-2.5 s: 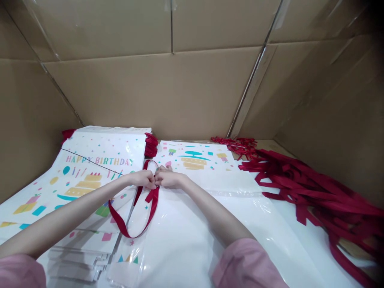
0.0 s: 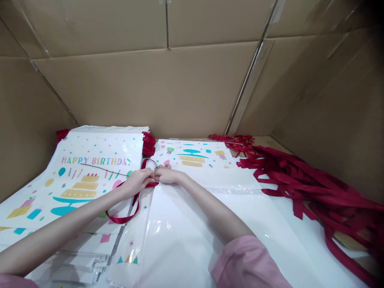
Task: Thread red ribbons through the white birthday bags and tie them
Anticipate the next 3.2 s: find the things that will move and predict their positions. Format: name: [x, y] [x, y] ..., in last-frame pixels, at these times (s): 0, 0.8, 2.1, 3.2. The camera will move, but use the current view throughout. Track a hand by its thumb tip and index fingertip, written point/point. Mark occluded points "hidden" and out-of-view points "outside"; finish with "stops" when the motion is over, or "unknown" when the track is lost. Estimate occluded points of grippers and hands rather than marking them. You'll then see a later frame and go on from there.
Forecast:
white birthday bag: [201, 240] [200, 239] [198, 239] [190, 255]
red ribbon: [123, 221] [122, 214] [122, 208] [142, 176]
left hand: [154, 178]/[153, 182] [150, 179]/[149, 181] [91, 170]/[91, 164] [164, 205]/[168, 190]
right hand: [156, 179]/[156, 183] [155, 179]/[157, 183] [157, 178]/[158, 180] [165, 170]/[164, 171]

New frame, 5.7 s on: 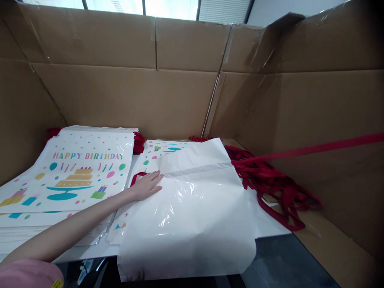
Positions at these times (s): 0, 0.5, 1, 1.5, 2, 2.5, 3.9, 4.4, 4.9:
white birthday bag: hidden [187, 215] [182, 220] [182, 220] [182, 220] [182, 220] [186, 221] [250, 183] [227, 211]
red ribbon: hidden hidden [264, 147] [189, 176] [183, 174] [180, 177] [184, 171] [176, 133] [83, 186]
thin metal threading wire: hidden hidden [225, 118] [172, 148] [101, 170] [92, 173] [67, 172] outside [65, 124]

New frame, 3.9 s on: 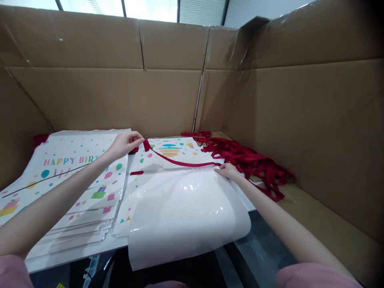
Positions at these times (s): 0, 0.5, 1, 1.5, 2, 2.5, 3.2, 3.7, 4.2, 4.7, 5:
white birthday bag: [186, 210] [235, 161] [220, 190] [209, 210] [204, 203] [196, 188] [193, 188] [192, 192] [199, 201] stops
red ribbon: [180, 163] [171, 126] [88, 182] [90, 196] [107, 174] [108, 169] [107, 169] [112, 170] [124, 189] stops
thin metal threading wire: [69, 171] outside [65, 124] [82, 133] [90, 123] [36, 169] [40, 171] [56, 168] [103, 155] [104, 158] [95, 160]
left hand: [144, 140]/[143, 143] [104, 124]/[105, 126] [68, 130]/[70, 132] [81, 136]/[83, 138] [91, 127]/[91, 128] [100, 134]/[99, 136] [103, 136]/[101, 139] [115, 145]/[113, 149] [146, 175]/[144, 180] [146, 173]/[144, 178] [147, 172]/[143, 176]
right hand: [216, 170]/[221, 171] [232, 81]/[239, 78] unknown

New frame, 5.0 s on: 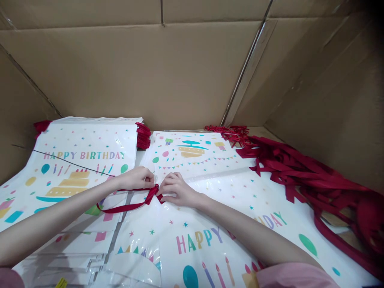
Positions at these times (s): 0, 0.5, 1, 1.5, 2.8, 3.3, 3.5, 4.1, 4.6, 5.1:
red ribbon: [123, 209] [125, 209] [124, 210] [126, 205] [136, 190] [138, 190] [143, 190] [150, 187] [155, 188] [157, 190]
thin metal threading wire: [84, 167] [84, 173] [98, 176] [94, 182] [90, 185] hidden hidden hidden hidden hidden
left hand: [155, 185]/[150, 189] [158, 185]/[154, 186] [152, 184]/[152, 184] [152, 184]/[151, 186] [149, 179]/[147, 182] [119, 182]/[115, 186] [136, 181]/[134, 185] [141, 181]/[139, 185] [149, 179]/[148, 184] [149, 181]/[155, 183]
right hand: [160, 201]/[158, 196] [160, 202]/[159, 186] [161, 201]/[159, 188] [161, 201]/[155, 190] [162, 203]/[156, 187] [163, 203]/[158, 180] stops

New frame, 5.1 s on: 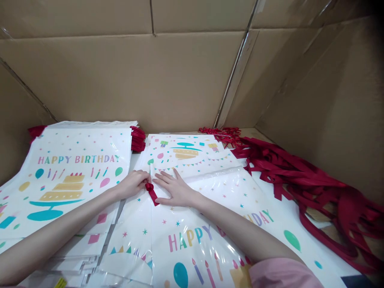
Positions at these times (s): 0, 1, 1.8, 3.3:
white birthday bag: [219, 240] [219, 239] [202, 243] [210, 244]
red ribbon: [151, 192] [153, 193] [142, 191] [143, 194]
left hand: [143, 183]/[149, 185] [147, 182]/[151, 184] [144, 194]/[149, 176] [143, 192]/[154, 186]
right hand: [156, 202]/[153, 181] [156, 201]/[153, 180] [143, 197]/[148, 169] [236, 169]/[237, 172]

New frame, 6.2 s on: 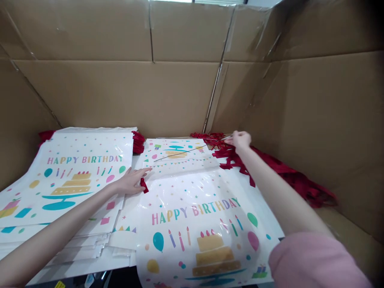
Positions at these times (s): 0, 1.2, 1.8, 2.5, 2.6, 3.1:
red ribbon: [144, 186] [228, 164] stops
thin metal threading wire: [191, 150] [178, 159] stops
left hand: [143, 186]/[152, 169] [145, 184]/[153, 178] stops
right hand: [234, 129]/[230, 132] [226, 164]/[227, 165] [226, 165]/[228, 165] [229, 164]/[230, 164] stops

